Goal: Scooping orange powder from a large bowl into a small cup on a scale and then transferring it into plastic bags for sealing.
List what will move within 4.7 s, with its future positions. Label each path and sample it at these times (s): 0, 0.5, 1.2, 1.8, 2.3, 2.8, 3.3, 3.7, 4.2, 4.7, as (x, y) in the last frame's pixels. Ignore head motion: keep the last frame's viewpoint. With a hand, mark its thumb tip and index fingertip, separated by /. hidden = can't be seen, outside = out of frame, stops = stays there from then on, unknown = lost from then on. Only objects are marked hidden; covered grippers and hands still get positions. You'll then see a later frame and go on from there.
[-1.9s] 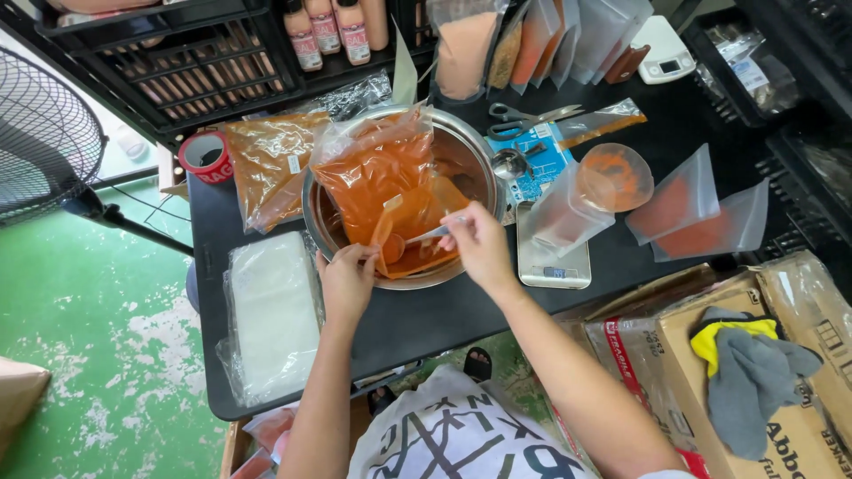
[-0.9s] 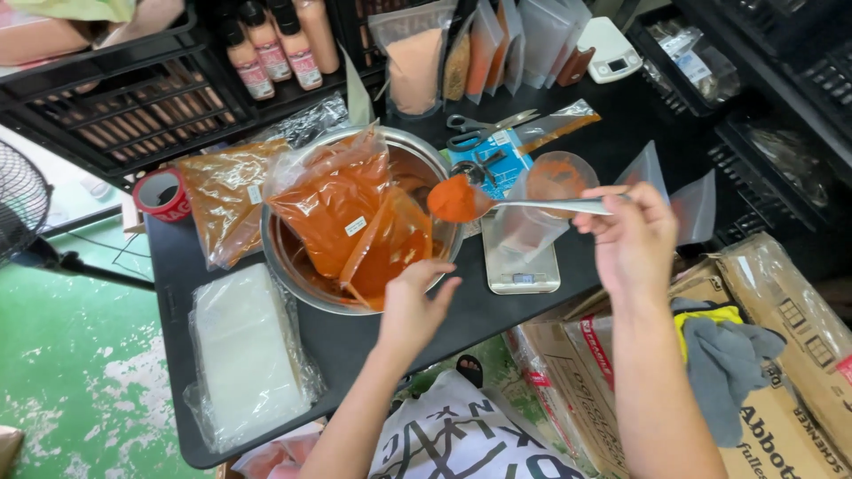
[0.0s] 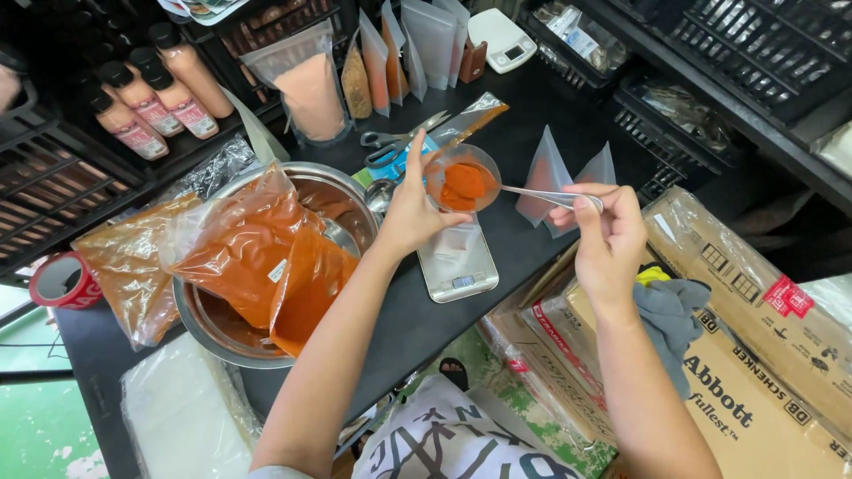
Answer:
long metal spoon: (522, 192) (523, 191) (525, 191) (528, 194) (533, 182) (487, 223) (325, 322) (369, 294) (604, 225) (565, 221)
small clear plastic cup: (462, 181) (464, 184) (464, 181) (466, 185) (460, 183) (315, 182) (220, 318) (240, 316) stops
small translucent zip pouch: (453, 238) (453, 238) (453, 238) (453, 238) (453, 238) (453, 238) (453, 238) (453, 238) (449, 227) (473, 242)
left hand: (470, 223)/(418, 128) (471, 225)/(424, 130) (471, 222)/(423, 129) (471, 227)/(424, 134) (472, 224)/(418, 135) (341, 217)/(242, 165) (256, 327)/(159, 325) (252, 324)/(163, 315) (440, 211)/(436, 226) (465, 213)/(459, 215)
right hand: (582, 193)/(576, 206) (584, 187)/(577, 200) (594, 186)/(587, 202) (600, 193)/(595, 207) (631, 192)/(639, 210) (596, 209)/(610, 232) (345, 333)/(357, 347) (418, 296)/(412, 300) (709, 239)/(690, 245) (604, 202)/(608, 188)

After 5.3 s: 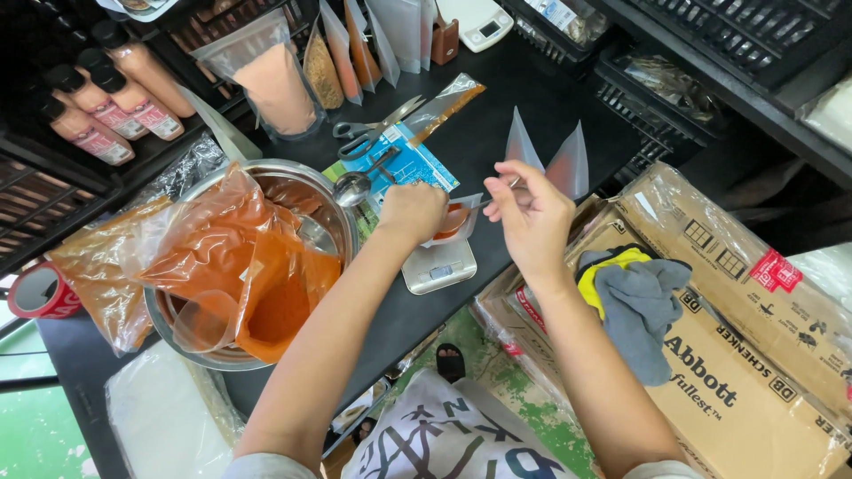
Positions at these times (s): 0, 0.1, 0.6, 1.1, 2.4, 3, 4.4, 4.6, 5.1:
long metal spoon: (477, 204) (476, 204) (480, 215) (507, 214) hidden (280, 298) (313, 287) (285, 313) hidden
small translucent zip pouch: (451, 224) (450, 224) (452, 228) (425, 214) (374, 250) stops
left hand: (445, 209)/(436, 212) (446, 212)/(437, 212) (448, 212)/(437, 212) (421, 189)/(418, 192) (361, 212)/(376, 226) (382, 214)/(388, 228) (412, 308)/(402, 308) (390, 351)/(382, 363) (390, 329)/(384, 339)
right hand: (493, 178)/(497, 168) (487, 183)/(491, 173) (509, 198)/(505, 190) (599, 203)/(588, 189) (242, 323)/(227, 316) (318, 286)/(295, 274) (352, 268)/(358, 255) (289, 320)/(287, 308) (423, 200)/(434, 205)

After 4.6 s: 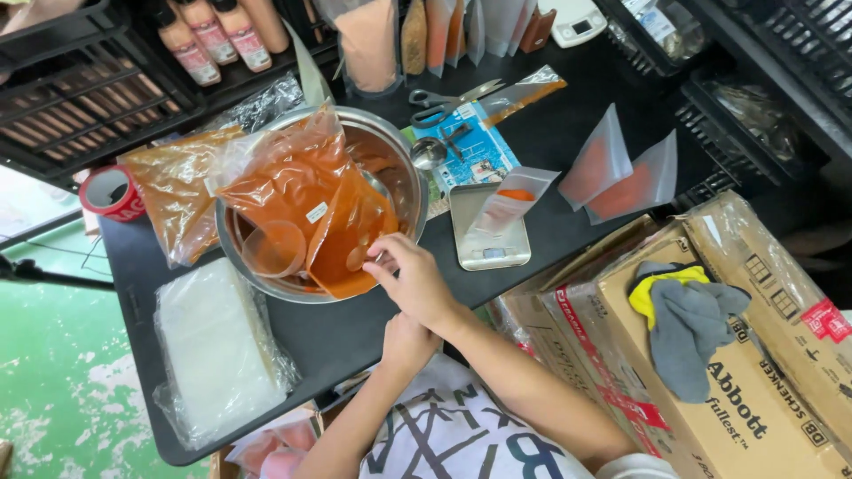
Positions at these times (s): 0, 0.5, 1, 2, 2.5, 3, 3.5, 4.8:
long metal spoon: (367, 255) hidden hidden hidden hidden (397, 226) (663, 190) (564, 214)
small translucent zip pouch: (509, 206) (509, 206) (509, 206) (509, 206) (509, 206) (509, 206) (532, 186) (548, 221)
left hand: (437, 319)/(427, 329) (448, 296)/(440, 304) (443, 300)/(437, 308) (429, 326)/(420, 340) (420, 307)/(412, 319) (452, 278)/(448, 288) (507, 163)/(493, 151) (513, 209)/(510, 212)
right hand: (370, 263)/(371, 251) (529, 172)/(538, 179) (418, 289)/(415, 267) (346, 269)/(355, 272) (342, 239)/(342, 232) (457, 235)/(443, 235) (746, 182)/(724, 188) (581, 205)/(577, 214)

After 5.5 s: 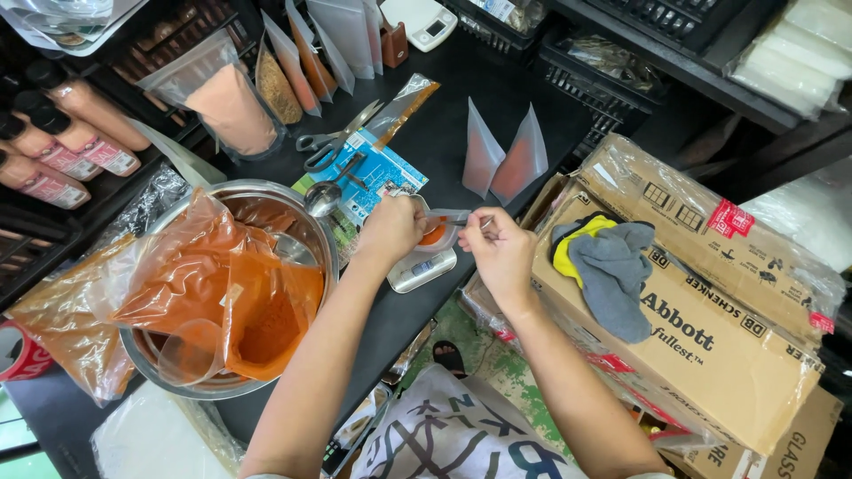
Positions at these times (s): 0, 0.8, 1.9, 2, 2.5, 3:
long metal spoon: (459, 224) (456, 243) hidden hidden hidden hidden
small translucent zip pouch: (434, 236) (397, 204) (357, 279) (357, 279) (375, 264) (342, 322)
left hand: (421, 224)/(421, 229) (381, 194)/(380, 197) (389, 321)/(387, 314) (389, 304)/(382, 295) (403, 237)/(405, 230) (374, 234)/(387, 244)
right hand: (474, 217)/(469, 220) (521, 225)/(508, 229) (353, 260)/(326, 220) (392, 241)/(359, 203) (391, 234)/(400, 236) (360, 228)/(362, 232)

